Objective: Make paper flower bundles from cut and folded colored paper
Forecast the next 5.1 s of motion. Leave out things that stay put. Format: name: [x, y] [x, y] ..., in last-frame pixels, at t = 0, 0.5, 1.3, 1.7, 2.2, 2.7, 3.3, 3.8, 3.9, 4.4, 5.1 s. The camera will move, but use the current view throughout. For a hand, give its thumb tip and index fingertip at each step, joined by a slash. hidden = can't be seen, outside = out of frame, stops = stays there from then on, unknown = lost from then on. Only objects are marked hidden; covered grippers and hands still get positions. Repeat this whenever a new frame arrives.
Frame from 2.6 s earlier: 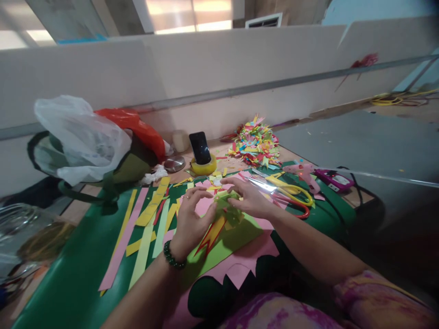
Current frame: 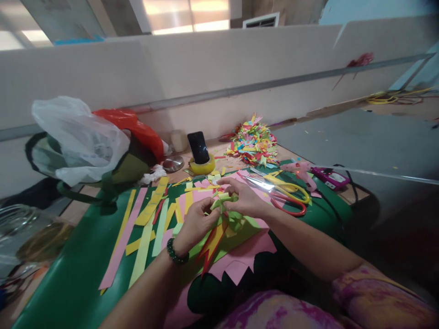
green paper flower with red and yellow ribbon tails: [227, 207] [230, 214] [220, 204] [218, 202] [219, 202] [219, 202] [224, 201] [224, 203] [225, 202] [229, 206] [228, 204]
left hand: [221, 209]/[219, 213] [222, 217]/[225, 222] [213, 209]/[219, 207] [211, 209]/[220, 198] [211, 210]/[218, 201] [215, 209]/[222, 209] [216, 210]/[223, 213] [220, 208]/[223, 212] [221, 209]/[224, 211] [225, 212]/[228, 212] [224, 214]/[223, 215]
right hand: [225, 205]/[216, 185] [222, 198]/[217, 195] [219, 196]/[223, 197] [218, 199]/[221, 199] [219, 199]/[223, 200] [216, 200]/[220, 199] [216, 203]/[218, 184] [222, 189]/[223, 179] [221, 198]/[220, 184] [224, 203]/[219, 188] [228, 208]/[220, 187]

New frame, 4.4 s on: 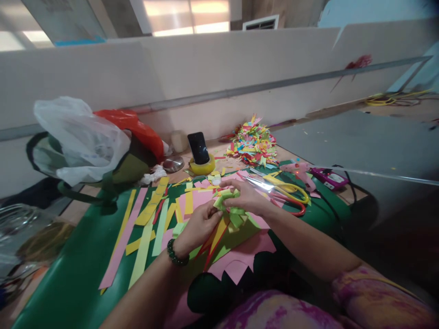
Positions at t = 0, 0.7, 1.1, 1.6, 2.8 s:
green paper flower with red and yellow ribbon tails: [228, 206] [228, 204] [223, 204] [214, 194] [191, 197]
left hand: [225, 212]/[228, 212] [224, 214]/[223, 215] [219, 211]/[219, 208] [216, 211]/[216, 198] [189, 200]/[189, 193]
right hand: [224, 203]/[219, 188] [228, 208]/[220, 187] [234, 177]/[231, 169] [222, 197]/[219, 178] [233, 181]/[234, 173]

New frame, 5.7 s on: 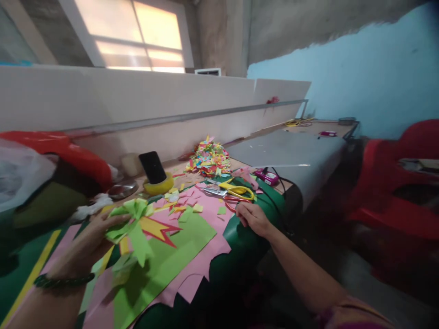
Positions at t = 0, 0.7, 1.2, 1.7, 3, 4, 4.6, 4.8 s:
green paper flower with red and yellow ribbon tails: hidden [151, 234] [125, 223] [97, 210] [134, 226] [141, 227] stops
right hand: [234, 206]/[237, 219] [230, 215]/[233, 221] [148, 233]/[173, 248] [239, 202]/[236, 196] [207, 293]/[196, 261] [207, 258]/[201, 266] [206, 264]/[204, 268] [207, 257]/[205, 263]

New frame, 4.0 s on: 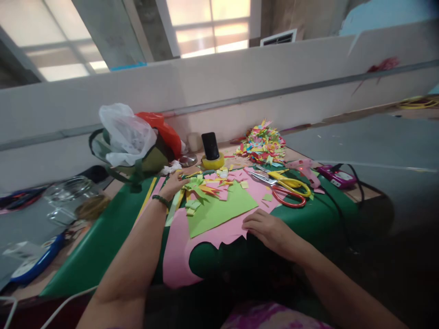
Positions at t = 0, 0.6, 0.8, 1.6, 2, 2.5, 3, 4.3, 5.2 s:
long pink paper strip: [154, 193] [154, 193] [154, 193] [154, 193] [154, 193] [154, 193] [154, 193] [154, 193] [192, 180]
left hand: [192, 180]/[190, 172] [215, 250]/[215, 223] [212, 250]/[212, 230] [204, 264]/[201, 234] [231, 242]/[233, 233] [222, 257]/[222, 232] [170, 282]/[187, 246] [141, 228]/[135, 225] [192, 187]/[189, 186]
right hand: [248, 227]/[241, 231] [246, 231]/[244, 234] [249, 226]/[246, 230] [251, 229]/[250, 228] [258, 236]/[254, 222] [260, 225]/[254, 224] [260, 237]/[253, 228] [215, 249]/[204, 236] [210, 191]/[196, 186]

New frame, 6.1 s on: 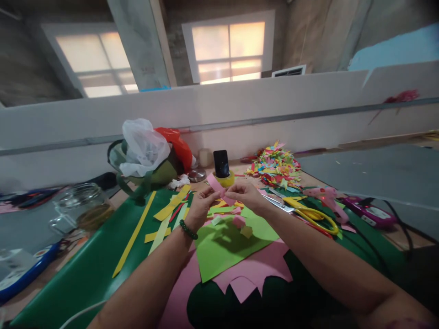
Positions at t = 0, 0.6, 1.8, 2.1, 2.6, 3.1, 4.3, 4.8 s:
long pink paper strip: [216, 186] [221, 193] [210, 189] [210, 188] [209, 187] [210, 188] [218, 192] [223, 196]
left hand: [226, 193]/[223, 188] [231, 196]/[227, 199] [226, 194]/[221, 198] [224, 193]/[218, 189] [223, 191]/[215, 182] [224, 193]/[217, 182] [229, 195]/[223, 202] [228, 198]/[224, 204]
right hand: [223, 195]/[227, 196] [223, 194]/[229, 190] [227, 198]/[228, 188] [227, 200]/[229, 190] [227, 199]/[229, 189] [226, 200]/[227, 191] [348, 222]/[341, 228] [309, 223]/[306, 203]

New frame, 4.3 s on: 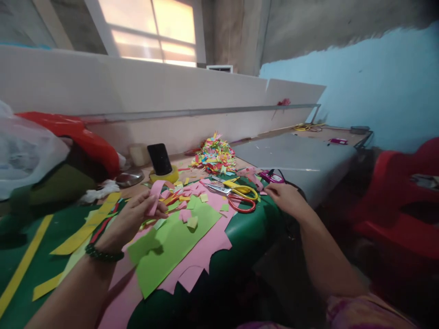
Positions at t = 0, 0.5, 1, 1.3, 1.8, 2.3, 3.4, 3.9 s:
long pink paper strip: [156, 194] [158, 199] [157, 200] [158, 197] [159, 199] [159, 203] [168, 207] [153, 203]
scissors with red and yellow handles: [232, 193] [236, 193] [219, 211] [211, 210] [209, 212] [204, 214] [187, 203] [232, 150]
left hand: [165, 195]/[161, 203] [164, 198]/[162, 205] [164, 196]/[167, 197] [163, 196]/[170, 191] [163, 198]/[170, 190] [164, 201]/[173, 195] [175, 215]/[172, 218] [171, 205]/[161, 212]
right hand: [261, 190]/[258, 196] [240, 199]/[237, 184] [228, 225]/[211, 205] [209, 222]/[200, 207] [205, 229]/[198, 210] [204, 227]/[205, 224] [185, 181]/[186, 210] [236, 137]/[214, 149]

